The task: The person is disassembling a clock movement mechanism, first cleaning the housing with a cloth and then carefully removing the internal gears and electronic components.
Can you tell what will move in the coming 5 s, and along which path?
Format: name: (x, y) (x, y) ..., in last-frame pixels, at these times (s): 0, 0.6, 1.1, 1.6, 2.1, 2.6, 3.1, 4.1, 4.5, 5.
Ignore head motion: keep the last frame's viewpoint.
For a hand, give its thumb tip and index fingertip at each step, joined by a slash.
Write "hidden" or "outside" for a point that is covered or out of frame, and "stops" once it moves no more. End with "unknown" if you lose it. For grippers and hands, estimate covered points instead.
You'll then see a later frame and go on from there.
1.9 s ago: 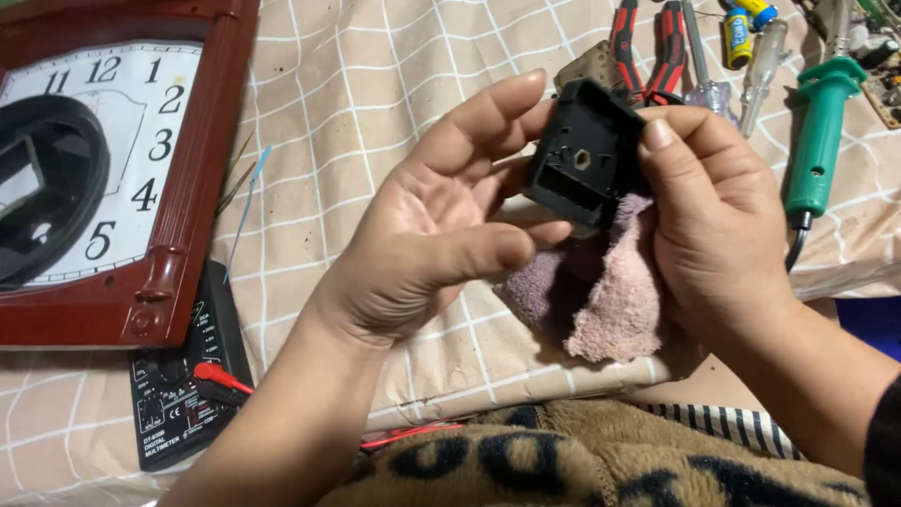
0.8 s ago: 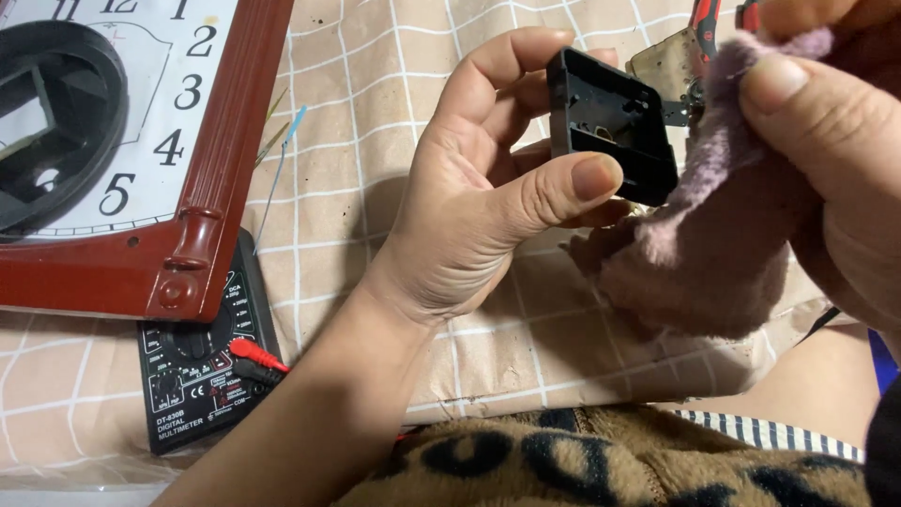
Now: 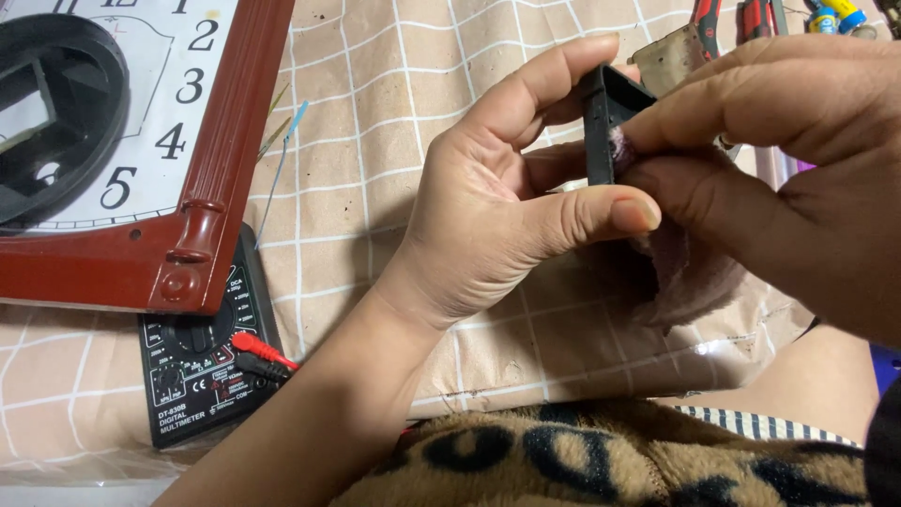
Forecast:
black plastic clock movement housing: (611, 124) (610, 115) (616, 122) (600, 96) (600, 101) (609, 100) (613, 105) (605, 103) (610, 105) (617, 103)
pink-purple cleaning cloth: (701, 223) (684, 227) (665, 276) (664, 251) (674, 210) (659, 251) (661, 262) (665, 250) (666, 254) (663, 259)
left hand: (641, 214)/(609, 51) (641, 194)/(602, 37) (649, 211)/(617, 42) (624, 174)/(599, 23) (602, 159)/(596, 18) (616, 175)/(608, 30) (631, 182)/(614, 31) (631, 179)/(611, 28) (629, 175)/(617, 32) (636, 178)/(620, 36)

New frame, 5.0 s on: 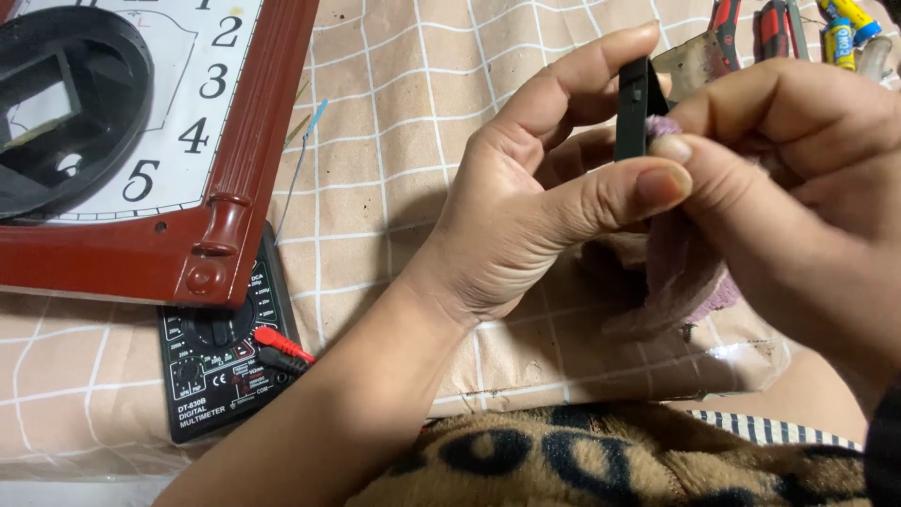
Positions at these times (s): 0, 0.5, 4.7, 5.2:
black plastic clock movement housing: (639, 107) (632, 112) (576, 187) (565, 153)
left hand: (660, 179)/(641, 43) (648, 169)/(637, 43) (564, 54)/(664, 97) (531, 40)/(637, 77)
right hand: (661, 140)/(675, 142) (645, 154)/(667, 159) unknown

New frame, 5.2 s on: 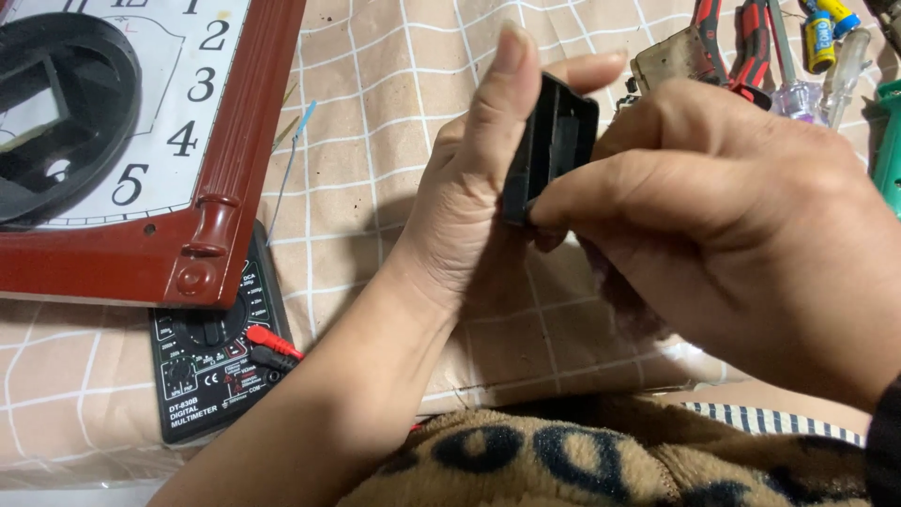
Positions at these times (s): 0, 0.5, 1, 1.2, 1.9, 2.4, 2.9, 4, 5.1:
black plastic clock movement housing: (552, 148) (549, 136) (529, 119) (530, 118) (542, 119) (547, 116) (569, 113) (588, 119) (591, 124)
pink-purple cleaning cloth: hidden (600, 256) (699, 274) (707, 281) (676, 316) (675, 315) (661, 320) (657, 314) (652, 314)
left hand: (513, 35)/(622, 71) (492, 57)/(605, 41) (465, 80)/(527, 17) (465, 99)/(518, 13) (464, 52)/(525, 23) (491, 52)/(548, 10) (500, 60)/(550, 33) (529, 81)/(563, 42) (530, 89)/(568, 49)

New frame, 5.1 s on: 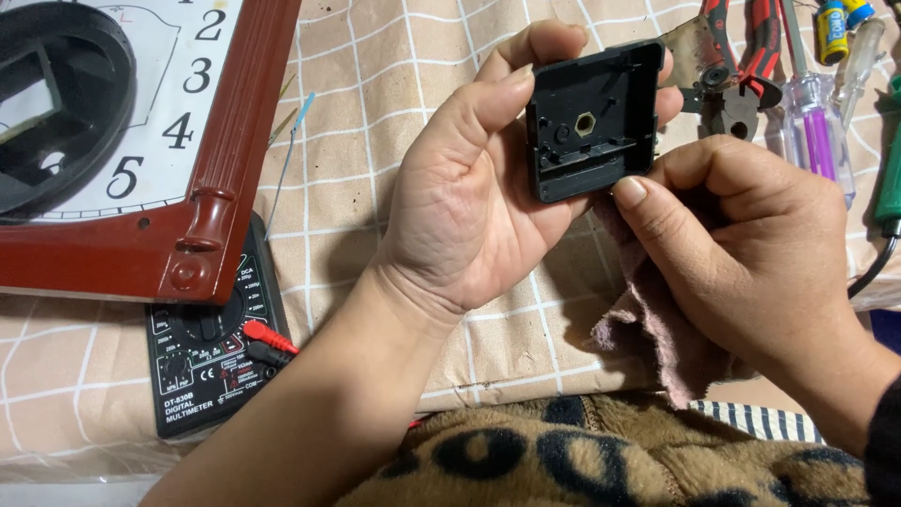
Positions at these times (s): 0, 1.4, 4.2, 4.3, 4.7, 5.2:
black plastic clock movement housing: (594, 121) (607, 142) (544, 56) (543, 56) (537, 51) (528, 48)
pink-purple cleaning cloth: (656, 317) (662, 287) hidden hidden hidden hidden
circuit board with copper coil: (688, 97) (688, 97) (688, 97) (666, 69) (674, 55) (672, 65)
left hand: (531, 85)/(571, 42) (602, 135)/(611, 71) (499, 1)/(547, 6) (500, 2)/(545, 8) outside/(546, 3) outside/(539, 2)
right hand: (631, 183)/(654, 203) (622, 158)/(641, 136) unknown

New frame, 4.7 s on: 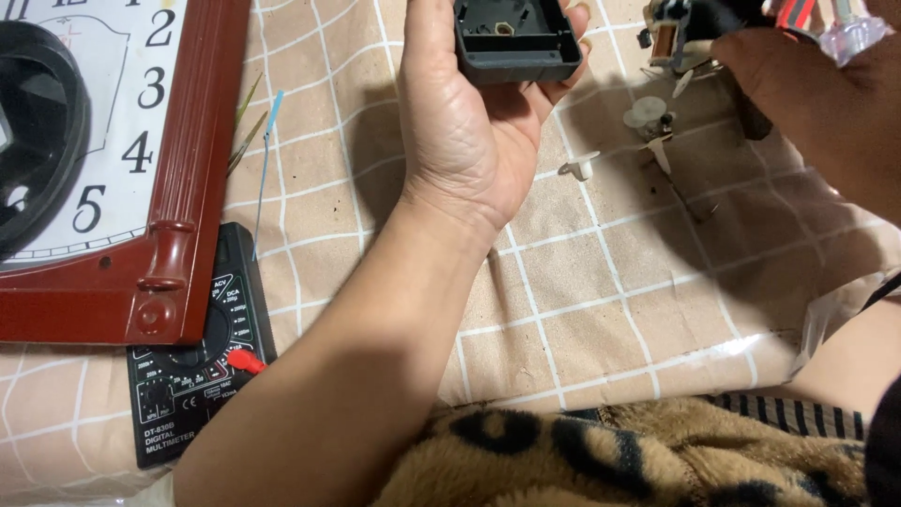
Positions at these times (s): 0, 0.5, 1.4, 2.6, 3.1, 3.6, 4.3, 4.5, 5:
black plastic clock movement housing: (515, 34) (505, 31) (514, 46) (553, 51) (553, 54) (514, 50) (529, 53) stops
flat white plastic gear: hidden hidden (722, 32) (735, 26) (720, 35) (701, 117) hidden hidden hidden
white gear with long shaft: (657, 151) (657, 151) (657, 151) (657, 151) (657, 151) (657, 151) (668, 141) (712, 98) (673, 162)
right hand: (741, 30)/(780, 26) (704, 53)/(702, 33) (740, 27)/(748, 12) (738, 34)/(748, 45) (717, 46)/(725, 49) (707, 96)/(705, 99) (678, 120)/(686, 113) (729, 72)/(730, 68) (681, 139)/(680, 132)

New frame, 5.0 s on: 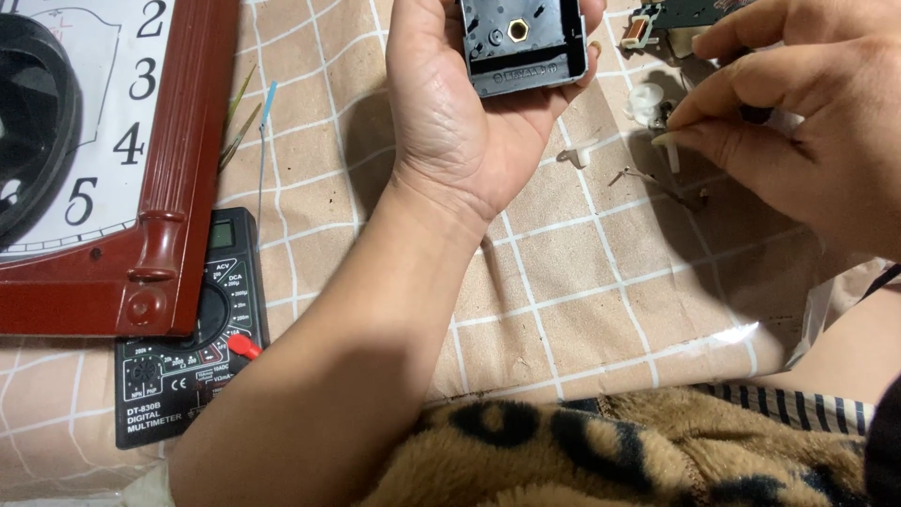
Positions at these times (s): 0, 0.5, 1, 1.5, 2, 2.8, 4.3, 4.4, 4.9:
black plastic clock movement housing: (524, 37) (523, 37) (522, 39) (522, 40) (523, 38) (582, 32) (522, 26) (519, 31) (522, 40)
white gear with long shaft: (669, 146) (660, 164) stops
right hand: (677, 124)/(675, 117) (678, 96)/(672, 76) (684, 109)/(683, 90) (685, 104)/(683, 90) (692, 94)/(683, 83) (664, 78)/outside (725, 81)/(741, 62) (715, 104)/(729, 88) (665, 135)/(659, 119)

